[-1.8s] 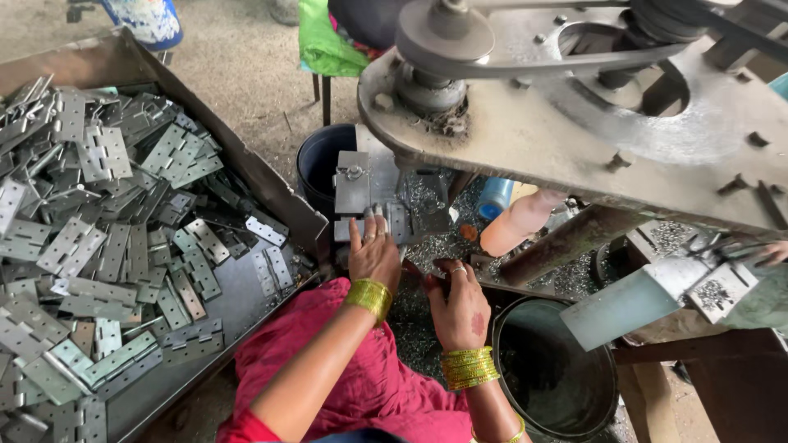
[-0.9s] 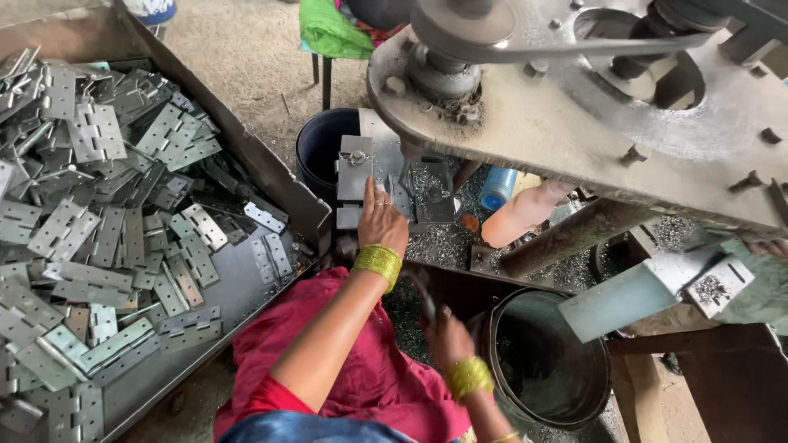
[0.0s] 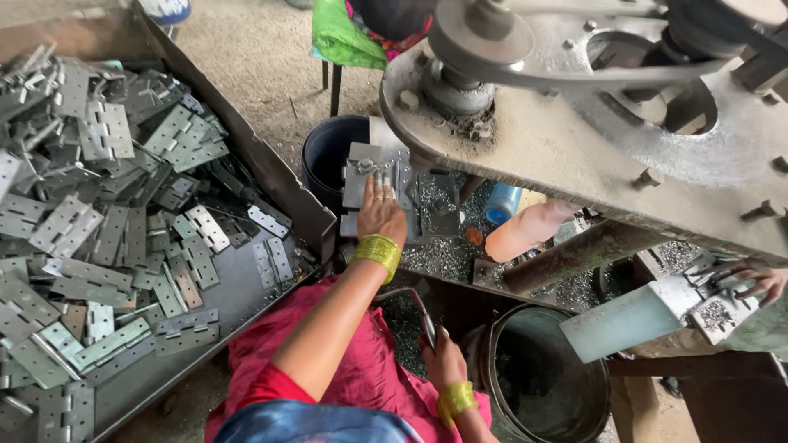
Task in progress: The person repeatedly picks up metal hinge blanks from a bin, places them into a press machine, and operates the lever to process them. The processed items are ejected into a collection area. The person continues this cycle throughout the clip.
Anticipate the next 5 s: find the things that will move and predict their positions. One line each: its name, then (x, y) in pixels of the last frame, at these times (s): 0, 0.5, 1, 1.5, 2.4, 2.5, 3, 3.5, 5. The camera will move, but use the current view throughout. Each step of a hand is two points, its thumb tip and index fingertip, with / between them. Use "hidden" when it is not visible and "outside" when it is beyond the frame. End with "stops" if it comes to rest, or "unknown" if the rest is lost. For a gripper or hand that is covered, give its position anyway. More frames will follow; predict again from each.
dark red bent machine lever: (420, 308) (425, 305) (422, 300) (428, 263) (423, 287) (422, 293) (425, 290) (423, 306) (425, 293)
steel butt hinge: (392, 185) (390, 172) (388, 170) (394, 174) (394, 174) (394, 174) (394, 174) (395, 166) (389, 138)
greenish steel butt hinge: (114, 348) (114, 348) (114, 348) (114, 348) (199, 323) (272, 309) (396, 221) (389, 211) (388, 173)
left hand: (396, 208)/(391, 197) (399, 202)/(391, 192) (399, 196)/(393, 182) (216, 328)/(226, 307) (194, 322)/(192, 312) (264, 305)/(269, 299) (406, 254)/(395, 243) (409, 230)/(392, 213) (389, 205)/(385, 197)
right hand: (425, 332)/(435, 323) (427, 336)/(440, 325) (427, 332)/(442, 321) (459, 293)/(469, 284) (434, 324)/(447, 304) (429, 326)/(444, 302) (418, 326)/(436, 295) (424, 336)/(437, 327) (433, 328)/(440, 321)

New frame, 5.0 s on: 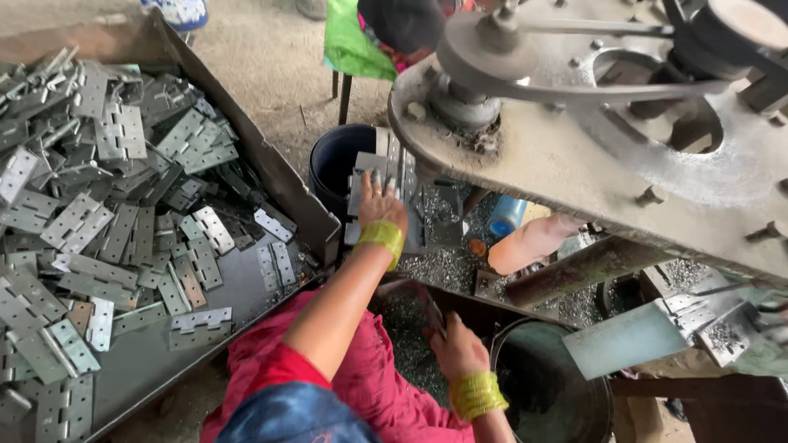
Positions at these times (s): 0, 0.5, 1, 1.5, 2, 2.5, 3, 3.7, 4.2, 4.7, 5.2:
dark red bent machine lever: (427, 304) (427, 303) (430, 300) (426, 297) (426, 316) (427, 313) (428, 308) (424, 315) (427, 313) (436, 276) (428, 260)
greenish steel butt hinge: (394, 182) (392, 196) (415, 204) (398, 220) (398, 216) (397, 212) (396, 202) (397, 191) (392, 177) (400, 183) (400, 183)
steel butt hinge: (64, 407) (64, 407) (64, 407) (64, 407) (64, 407) (64, 407) (64, 407) (64, 407) (64, 407) (64, 407) (87, 387)
left hand: (393, 214)/(390, 206) (409, 227)/(392, 201) (418, 227)/(413, 221) (405, 243)/(394, 227) (414, 236)/(398, 224) (408, 242)/(397, 222) (405, 233)/(393, 218) (396, 218)/(398, 197) (405, 206)/(397, 190) (244, 333)/(231, 320) (99, 402)/(78, 406)
right hand: (434, 339)/(441, 333) (435, 326)/(454, 298) (436, 308)/(443, 299) (443, 309)/(447, 304) (425, 345)/(440, 336) (431, 338)/(445, 334) (430, 334)/(443, 331) (424, 343)/(439, 338) (425, 346)/(440, 331) (457, 307)/(470, 296) (474, 275)/(473, 271)

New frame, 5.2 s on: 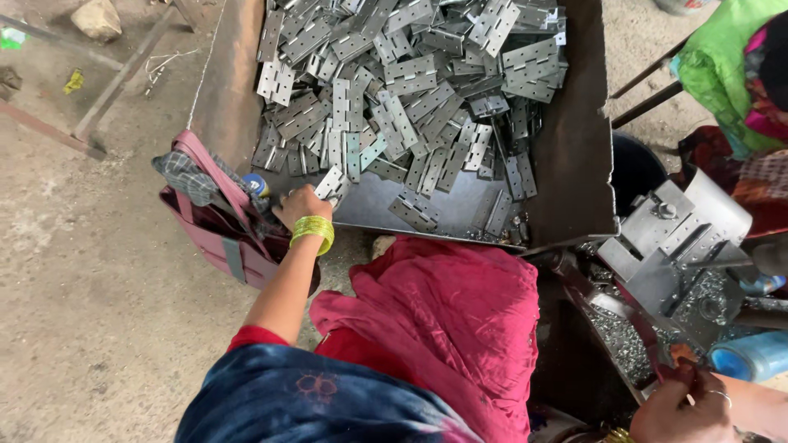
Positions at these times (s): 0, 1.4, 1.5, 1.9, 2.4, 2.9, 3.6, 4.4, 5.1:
dark red bent machine lever: (640, 326) (617, 358) (619, 358) (597, 368) (568, 357) (574, 360) (568, 358) (643, 379) (631, 351)
greenish steel butt hinge: (693, 241) (693, 241) (693, 241) (693, 241) (703, 232) (712, 225) (726, 204) hidden hidden
steel butt hinge: (330, 187) (647, 222) (637, 225) (656, 282) (664, 265) (673, 256) (700, 230) (700, 280) (669, 282)
left hand: (324, 201)/(313, 192) (595, 242)/(631, 237) (594, 250)/(628, 244) (630, 312)/(632, 287) (636, 286)/(634, 268) (637, 277)/(633, 264) (664, 257)/(670, 233) (673, 317)/(669, 308) (643, 294)/(639, 269)
right hand: (685, 385)/(684, 380) (599, 396)/(608, 388) (600, 396)/(613, 390) (573, 383)/(612, 384) (548, 381)/(561, 388) (549, 380)/(565, 387) (559, 385)/(579, 387) (668, 381)/(712, 390) (630, 374)/(662, 370)

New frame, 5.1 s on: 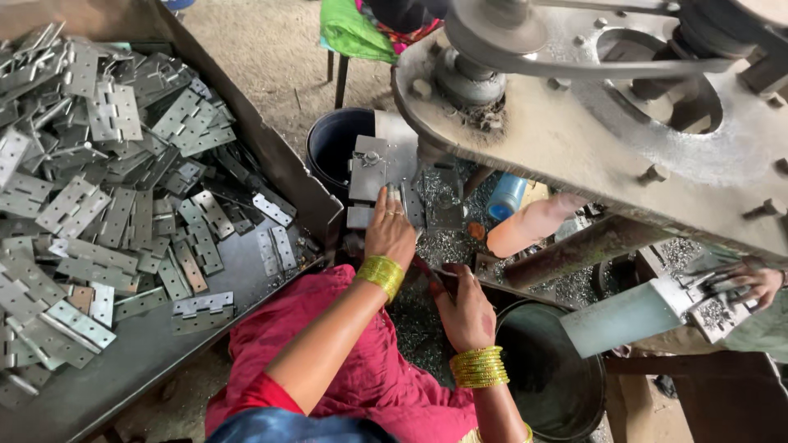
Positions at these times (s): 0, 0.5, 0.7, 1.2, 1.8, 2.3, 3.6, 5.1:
dark red bent machine lever: (427, 271) (427, 297) (428, 289) (422, 299) (427, 292) (430, 288) (417, 251) (423, 265)
steel butt hinge: (405, 207) (400, 200) (397, 199) (398, 184) (396, 171) (396, 165) stops
steel butt hinge: (276, 249) (276, 249) (276, 249) (276, 249) (276, 249) (276, 249) (272, 237) (397, 201)
left hand: (411, 221)/(398, 207) (401, 220)/(393, 205) (405, 216)/(393, 202) (404, 204)/(399, 183) (399, 212)/(393, 196) (395, 193)/(395, 174) (284, 241)/(283, 222) (402, 224)/(396, 216)
right hand: (438, 287)/(451, 265) (430, 322)/(441, 317) (435, 318)/(443, 314) (429, 319)/(442, 317) (431, 324)/(442, 320) (434, 316)/(445, 313) (447, 259)/(451, 251) (425, 298)/(444, 270)

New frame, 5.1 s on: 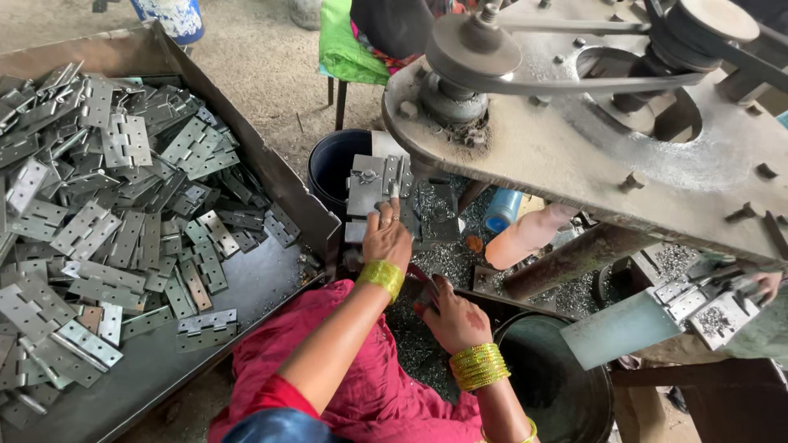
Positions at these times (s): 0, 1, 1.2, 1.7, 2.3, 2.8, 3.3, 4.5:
dark red bent machine lever: (421, 278) (428, 299) (422, 309) (424, 310) (437, 294) (427, 281) (423, 279) (423, 310)
steel butt hinge: (396, 176) (397, 156) (395, 147) (390, 143) (390, 143) (390, 143) (390, 143) hidden
steel butt hinge: (394, 217) (393, 192) (391, 185) (394, 175) (421, 194) (402, 217) (396, 206) (388, 189)
left hand: (400, 238)/(394, 231) (392, 224)/(388, 224) (392, 219)/(389, 201) (396, 205)/(391, 192) (425, 223)/(417, 230) (425, 255)/(400, 258) (405, 226)/(395, 222) (395, 209)/(390, 188)
right hand: (423, 310)/(442, 282) (436, 332)/(446, 325) (428, 337)/(440, 336) (425, 346)/(436, 340) (446, 277)/(462, 258) (427, 283)/(441, 265) (429, 295)/(444, 276) (424, 337)/(437, 329)

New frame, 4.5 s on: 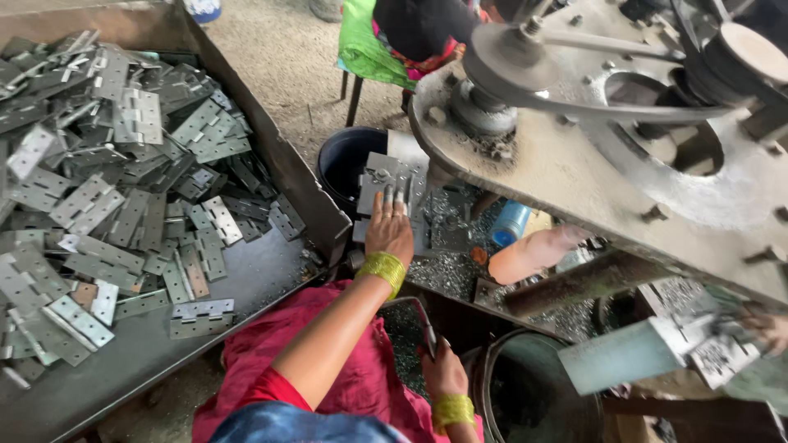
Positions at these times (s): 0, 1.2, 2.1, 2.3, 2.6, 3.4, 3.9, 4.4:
dark red bent machine lever: (422, 317) (427, 279) (419, 281) (423, 284) (430, 299) (421, 320) (422, 318) (424, 314)
steel butt hinge: (401, 193) (409, 188) (409, 188) (409, 188) (409, 188) (412, 175) (413, 165) (410, 150)
steel butt hinge: (202, 317) (208, 320) (246, 292) (314, 272) (412, 233) (407, 221) (404, 209) (404, 189)
left hand: (405, 214)/(402, 192) (196, 297)/(182, 292) (240, 296)/(223, 293) (309, 264)/(308, 250) (425, 261)/(432, 244) (407, 241)/(396, 233) (404, 230)/(406, 219) (405, 227)/(404, 215)
right hand: (420, 346)/(434, 338) (451, 298)/(459, 283) (435, 308)/(446, 297) (434, 313)/(442, 307) (432, 324)/(444, 306) (423, 344)/(438, 333) (423, 345)/(439, 339) (428, 352)/(436, 346)

